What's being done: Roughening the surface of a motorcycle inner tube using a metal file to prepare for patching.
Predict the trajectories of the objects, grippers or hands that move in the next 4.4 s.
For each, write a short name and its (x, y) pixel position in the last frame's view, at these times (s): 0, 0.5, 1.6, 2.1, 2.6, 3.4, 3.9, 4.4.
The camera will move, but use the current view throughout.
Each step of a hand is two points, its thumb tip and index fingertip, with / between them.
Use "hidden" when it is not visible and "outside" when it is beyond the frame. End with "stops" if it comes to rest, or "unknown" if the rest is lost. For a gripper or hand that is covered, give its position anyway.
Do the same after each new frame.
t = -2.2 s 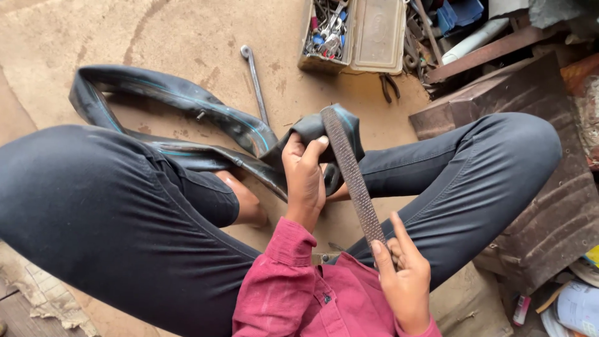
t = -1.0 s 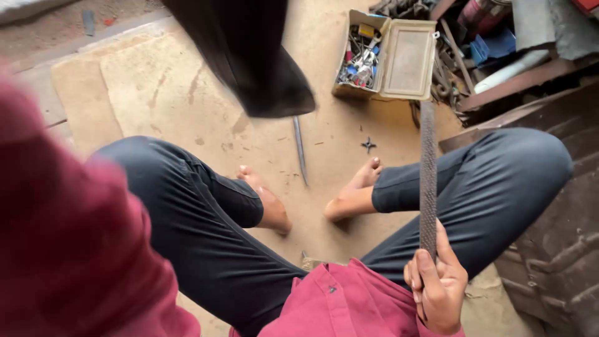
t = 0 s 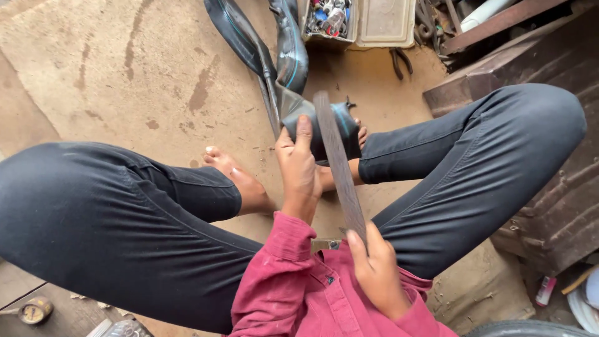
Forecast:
black rubber inner tube: (291, 80) (273, 84) (278, 85) (242, 81) (229, 91) (238, 84) stops
long metal file: (340, 168) (331, 106) (334, 88) (450, 100) (348, 95) (323, 86) (337, 157) (349, 147)
left hand: (302, 119)/(310, 116) (314, 125)/(305, 107) (331, 133)/(324, 119) (220, 105)/(211, 99) (250, 105)/(240, 98) (316, 115)/(311, 101) (304, 116)/(291, 98) (299, 119)/(286, 104)
right hand: (353, 233)/(351, 230) (345, 163)/(332, 181) (345, 135)/(337, 164) (404, 171)/(389, 181) (352, 147)/(345, 160) (328, 133)/(323, 166) (350, 205)/(348, 232) (360, 211)/(348, 236)

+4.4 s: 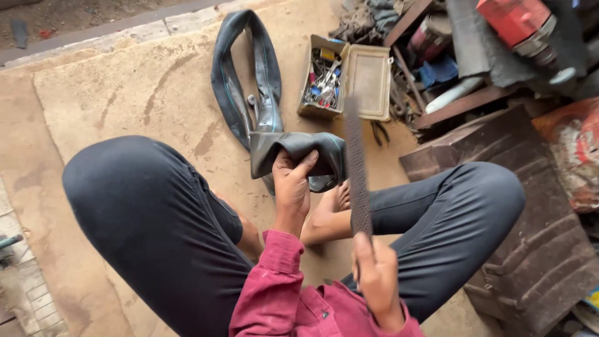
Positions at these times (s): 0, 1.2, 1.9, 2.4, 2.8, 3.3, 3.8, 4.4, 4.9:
black rubber inner tube: (269, 125) (275, 127) (301, 108) (290, 126) (292, 121) (289, 122) (289, 127) stops
long metal file: (358, 178) (331, 126) (372, 216) (347, 142) (340, 146) (345, 189) (343, 137) (349, 132) (365, 189)
left hand: (315, 155)/(305, 142) (326, 167)/(322, 149) (335, 153)/(330, 134) (330, 159)/(321, 144) (329, 156)/(321, 142) (323, 152)/(310, 137) (333, 165)/(328, 150) (333, 171)/(329, 152) (323, 157)/(319, 147)
right hand: (366, 232)/(355, 256) (355, 159)/(356, 188) (379, 277)/(377, 281) (351, 184)/(348, 209) (349, 193)/(345, 222) (354, 241)/(353, 258) (350, 172)/(344, 198) (354, 175)/(347, 197) (353, 251)/(386, 215)

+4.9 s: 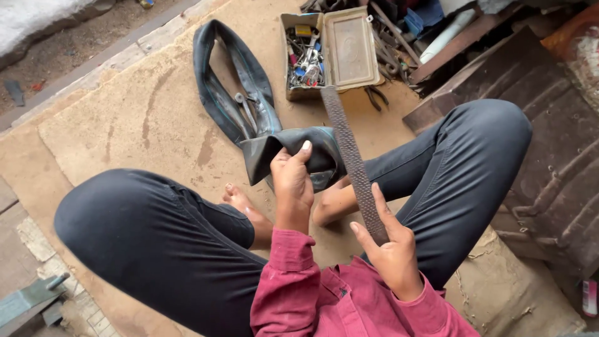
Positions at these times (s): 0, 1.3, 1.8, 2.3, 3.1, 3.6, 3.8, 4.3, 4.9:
black rubber inner tube: (269, 126) (270, 116) (274, 124) (280, 123) (283, 127) (287, 120) (293, 124) (285, 130) (280, 133)
long metal file: (353, 164) (304, 110) (317, 126) (330, 166) (325, 153) (336, 170) (328, 127) (339, 168) (340, 163)
left hand: (308, 143)/(303, 134) (300, 121)/(295, 111) (312, 130)/(309, 122) (308, 137)/(301, 133) (312, 146)/(308, 134) (312, 138)/(304, 129) (327, 147)/(320, 136) (322, 147)/(316, 139) (328, 148)/(325, 139)
right hand: (355, 226)/(378, 184) (320, 150)/(316, 171) (333, 169)/(335, 190) (353, 209)/(353, 227) (343, 193)/(336, 207) (356, 214)/(352, 230) (344, 160)/(346, 186) (346, 212)/(346, 221) (358, 212)/(355, 227)

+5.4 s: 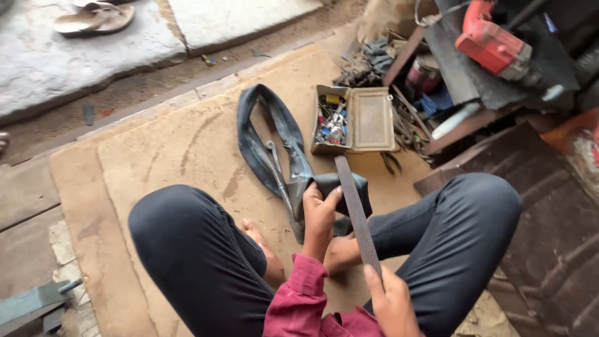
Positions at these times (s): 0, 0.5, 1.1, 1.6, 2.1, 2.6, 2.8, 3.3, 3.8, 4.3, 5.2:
long metal file: (358, 217) (362, 171) (353, 154) (341, 154) (346, 193) (345, 195) (349, 171) (346, 204) (341, 203) (348, 189) (348, 213)
left hand: (342, 187)/(338, 180) (340, 185)/(339, 176) (343, 189)/(339, 175) (339, 188)/(334, 174) (332, 185)/(325, 170) (335, 186)/(329, 172) (337, 190)/(331, 174) (329, 188)/(324, 173) (321, 178)/(321, 173) (325, 180)/(323, 179) (327, 179)/(322, 175)
right hand: (368, 262)/(366, 271) (381, 219)/(375, 243) (369, 183)/(362, 207) (358, 190)/(353, 214) (350, 243)/(351, 246) (354, 238)/(357, 245) (350, 215)/(349, 216) (353, 254)/(356, 260) (351, 251)/(352, 249) (353, 229)/(349, 237) (357, 272)/(366, 230)

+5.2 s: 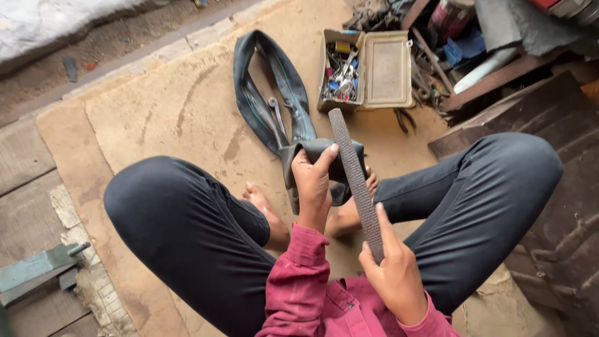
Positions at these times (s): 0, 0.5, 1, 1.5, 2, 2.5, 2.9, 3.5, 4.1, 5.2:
long metal file: (357, 185) (362, 136) (357, 178) (354, 183) (358, 150) (362, 133) (368, 187) (360, 186) (360, 199) (400, 156)
left hand: (334, 148)/(328, 143) (353, 155)/(349, 142) (339, 147)/(336, 140) (328, 141)/(323, 134) (341, 147)/(338, 140) (354, 153)/(355, 148) (347, 149)/(344, 146) (335, 143)/(334, 141) (333, 147)/(330, 143) (342, 157)/(338, 141)
right hand: (365, 248)/(376, 204) (368, 204)/(371, 159) (367, 250)/(369, 203) (369, 255)/(367, 212) (365, 207)/(384, 168) (364, 180)/(377, 153) (371, 245)/(380, 219) (373, 249)/(372, 240) (365, 254)/(361, 250) (404, 224)/(398, 228)

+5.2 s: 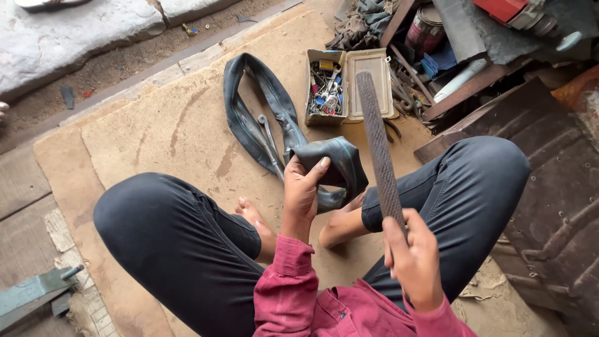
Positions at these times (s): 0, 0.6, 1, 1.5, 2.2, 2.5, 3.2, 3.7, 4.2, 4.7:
long metal file: (381, 157) (331, 138) (346, 178) (345, 161) (346, 128) (354, 182) (356, 182) (348, 151) (343, 128) (358, 131)
left hand: (327, 161)/(322, 146) (327, 160)/(321, 147) (329, 158)/(323, 146) (334, 161)/(330, 147) (336, 162)/(331, 150) (330, 160)/(325, 145) (334, 158)/(327, 144) (334, 163)/(328, 148) (331, 165)/(327, 150) (340, 168)/(335, 150)
right hand: (389, 222)/(384, 226) (340, 178)/(339, 198) (357, 223)/(349, 239) (355, 206)/(344, 216) (355, 167)/(353, 185) (365, 234)/(355, 227) (372, 229)/(367, 242) (364, 194)/(353, 211) (359, 165)/(358, 187) (369, 162)/(367, 187)

